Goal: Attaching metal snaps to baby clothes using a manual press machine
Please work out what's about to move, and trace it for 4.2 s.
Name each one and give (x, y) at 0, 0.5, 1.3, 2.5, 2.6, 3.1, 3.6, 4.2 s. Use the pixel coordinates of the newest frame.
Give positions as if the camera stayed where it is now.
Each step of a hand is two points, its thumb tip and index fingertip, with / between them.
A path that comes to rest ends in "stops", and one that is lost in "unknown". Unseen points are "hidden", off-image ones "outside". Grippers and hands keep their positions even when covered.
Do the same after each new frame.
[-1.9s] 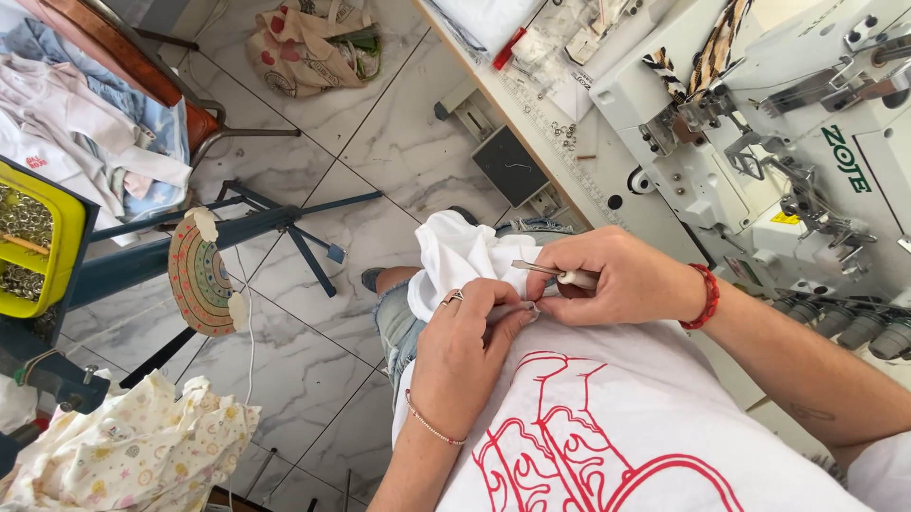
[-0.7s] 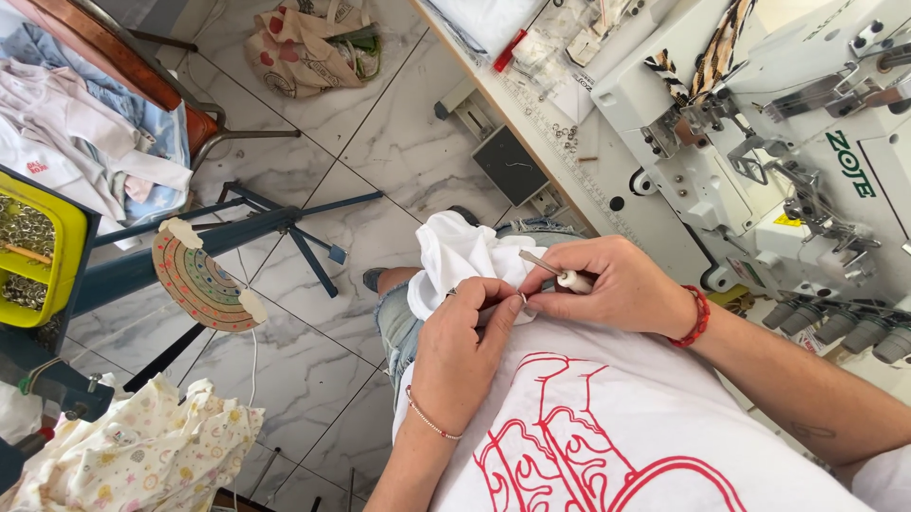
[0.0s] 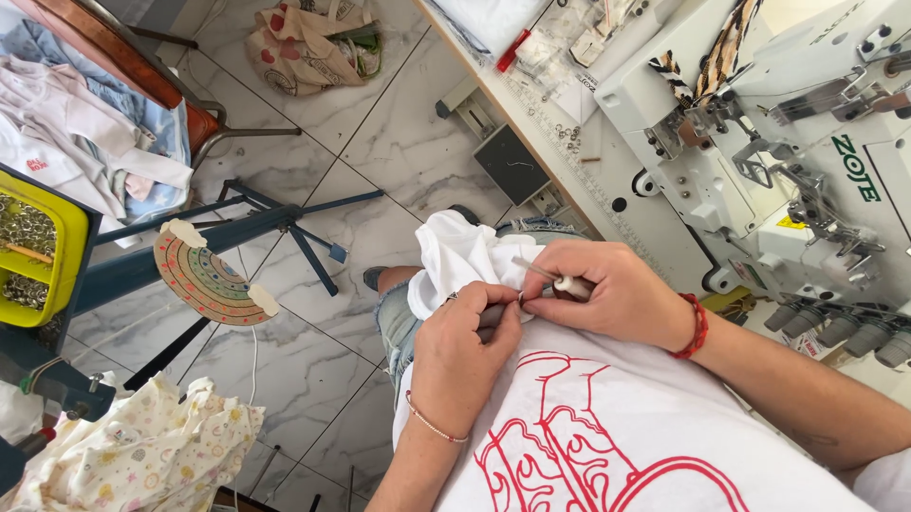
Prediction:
small flathead screwdriver: (552, 279) (536, 286) (537, 276) (535, 272) (530, 270) (523, 266) (519, 266) (556, 316)
left hand: (511, 313)/(512, 306) (504, 307)/(503, 304) (505, 302)/(492, 301) (504, 299)/(499, 300) (502, 300)/(499, 298) (500, 299)/(496, 301) (501, 294)/(500, 304) (499, 308)/(502, 308)
right hand: (528, 301)/(529, 299) (521, 295)/(524, 291) (518, 301)/(519, 299) (521, 296)/(514, 297) (518, 297)/(519, 299) (505, 293)/(510, 297) (508, 303)/(512, 294) (572, 331)/(548, 313)

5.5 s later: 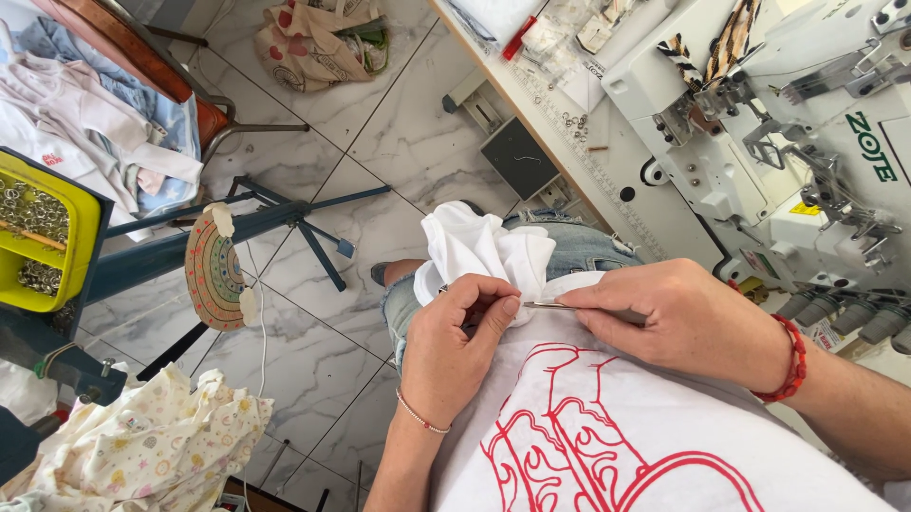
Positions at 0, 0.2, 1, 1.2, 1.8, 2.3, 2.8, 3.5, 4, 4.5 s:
white baby garment: (481, 256) (480, 255) (473, 263) (469, 263) (471, 264) (469, 265) (471, 263) (466, 262) (461, 263) (458, 266)
small flathead screwdriver: (569, 306) (567, 312) (554, 322) (552, 326) (553, 323) (552, 327) (552, 324) (550, 324) (529, 313) (524, 315)
left hand: (511, 302)/(514, 304) (512, 304)/(513, 307) (487, 332)/(491, 340) (493, 332)/(495, 336) (491, 331)/(488, 338) (493, 334)/(492, 342) (493, 332)/(491, 340) (494, 332)/(497, 340) (487, 323)/(496, 330) (483, 324)/(493, 333)
right hand: (583, 318)/(559, 305) (581, 325)/(555, 309) (572, 331)/(545, 314) (570, 334)/(543, 317) (568, 328)/(542, 316) (564, 332)/(539, 321) (565, 326)/(541, 320) (545, 336)/(545, 338) (511, 326)/(569, 326) (506, 333)/(560, 319)

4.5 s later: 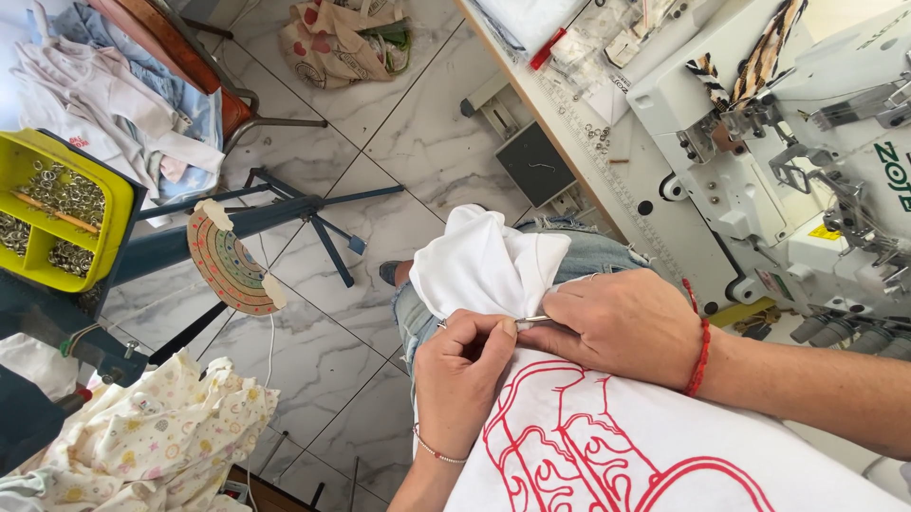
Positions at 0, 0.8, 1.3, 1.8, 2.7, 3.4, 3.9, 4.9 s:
small flathead screwdriver: (547, 320) (543, 318) (544, 315) (555, 322) (578, 305) (559, 320) (567, 290) (565, 289)
left hand: (508, 327)/(517, 336) (507, 326)/(517, 336) (508, 326)/(516, 335) (505, 325)/(510, 332) (521, 326)/(527, 318) (516, 322)/(516, 334) (518, 325)/(522, 317) (501, 334)/(516, 332)
right hand: (529, 338)/(582, 327) (524, 335)/(572, 309) (523, 336)/(562, 306) (536, 346)/(582, 317) (535, 315)/(531, 312) (544, 310)/(544, 320) (536, 318)/(544, 320) (540, 323)/(543, 319)

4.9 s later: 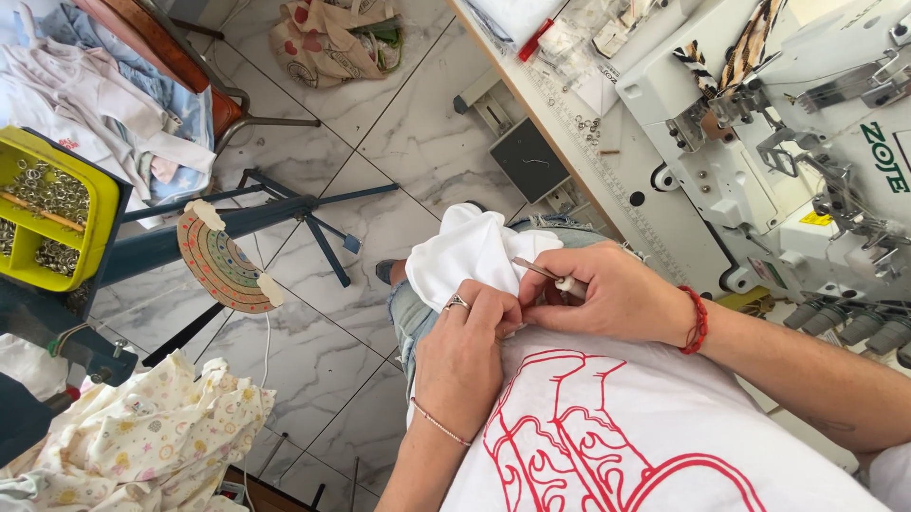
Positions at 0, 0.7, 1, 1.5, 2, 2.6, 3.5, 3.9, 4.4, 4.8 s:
small flathead screwdriver: (552, 277) (544, 276) (542, 268) (536, 261) (529, 259) (532, 258) (529, 292) (524, 294) (532, 293) (532, 279)
left hand: (490, 325)/(505, 323) (494, 301)/(496, 307) (489, 296)/(495, 292) (495, 299)/(495, 297) (493, 302)/(491, 296) (494, 301)/(494, 298) (493, 307)/(486, 307) (499, 308)/(492, 307) (500, 309)/(496, 311) (504, 310)/(503, 311)
right hand: (528, 313)/(532, 308) (519, 312)/(506, 301) (514, 300)/(514, 298) (514, 288)/(515, 294) (508, 289)/(513, 292) (510, 289)/(513, 290) (519, 297)/(516, 290) (521, 290)/(516, 292) (547, 272)/(526, 293) (521, 285)/(522, 294)

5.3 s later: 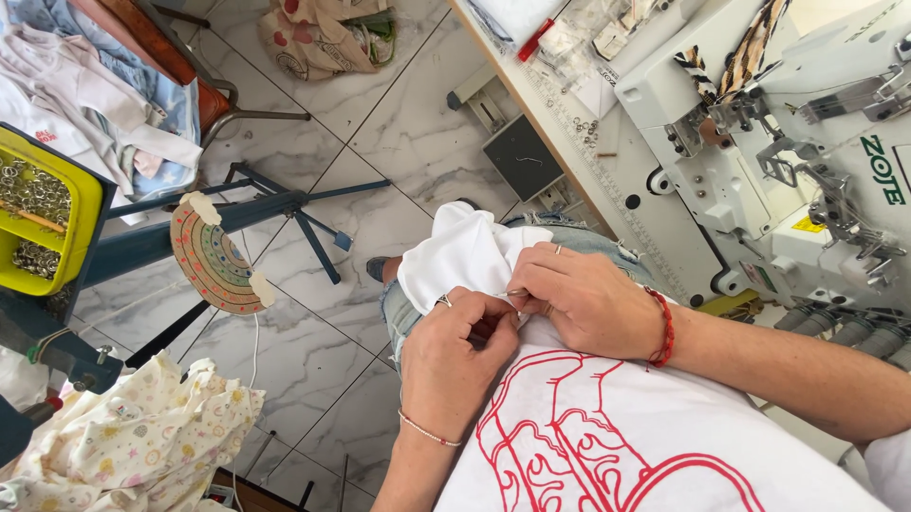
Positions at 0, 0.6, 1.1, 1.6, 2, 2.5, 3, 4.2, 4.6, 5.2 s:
white baby garment: (465, 260) (465, 261) (465, 263) (464, 261) (463, 260) (462, 272) (469, 281) stops
small flathead screwdriver: (530, 293) (544, 305) (533, 316) (530, 298) (540, 275) (563, 295) (563, 336) (559, 329) (555, 326) (541, 325)
left hand: (506, 321)/(507, 319) (510, 318)/(512, 314) (504, 332)/(509, 320) (507, 320)/(503, 320) (511, 321)/(508, 311) (496, 342)/(497, 351) (516, 337)/(505, 362) (518, 337)/(514, 343) (514, 337)/(518, 344) (511, 331)/(509, 352)
right hand: (534, 292)/(523, 305) (546, 290)/(532, 302) (537, 290)/(520, 312) (532, 294)/(521, 307) (524, 283)/(533, 293) (573, 309)/(529, 279) (576, 348)/(550, 326) (563, 339)/(558, 335) (527, 355)/(586, 338) (525, 343)/(576, 329)

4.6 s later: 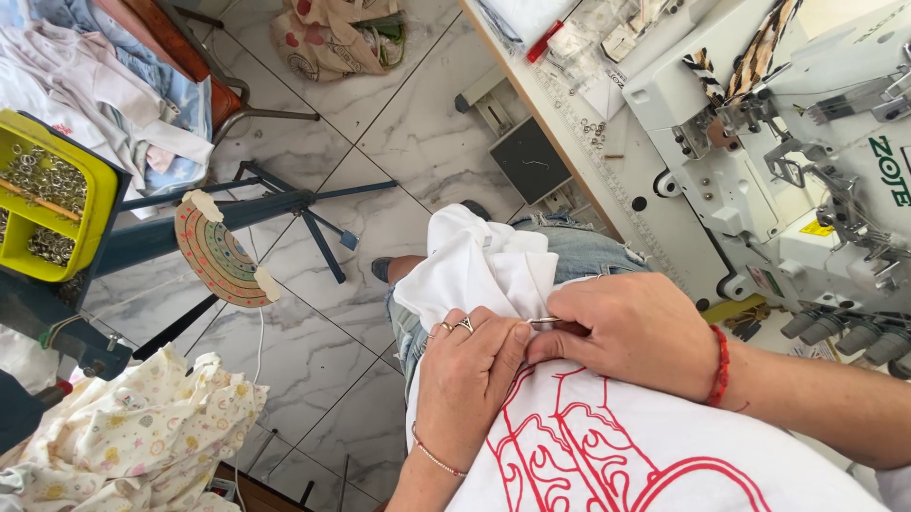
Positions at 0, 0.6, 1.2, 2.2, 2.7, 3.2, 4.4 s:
small flathead screwdriver: (559, 321) (545, 320) (542, 321) (571, 285) (569, 285) (570, 297) (571, 269)
right hand: (531, 350)/(590, 334) (529, 338)/(580, 325) (528, 330)/(579, 327) (532, 319)/(536, 313) (541, 313)/(547, 323) (542, 317)/(533, 310) (551, 292)/(550, 295)

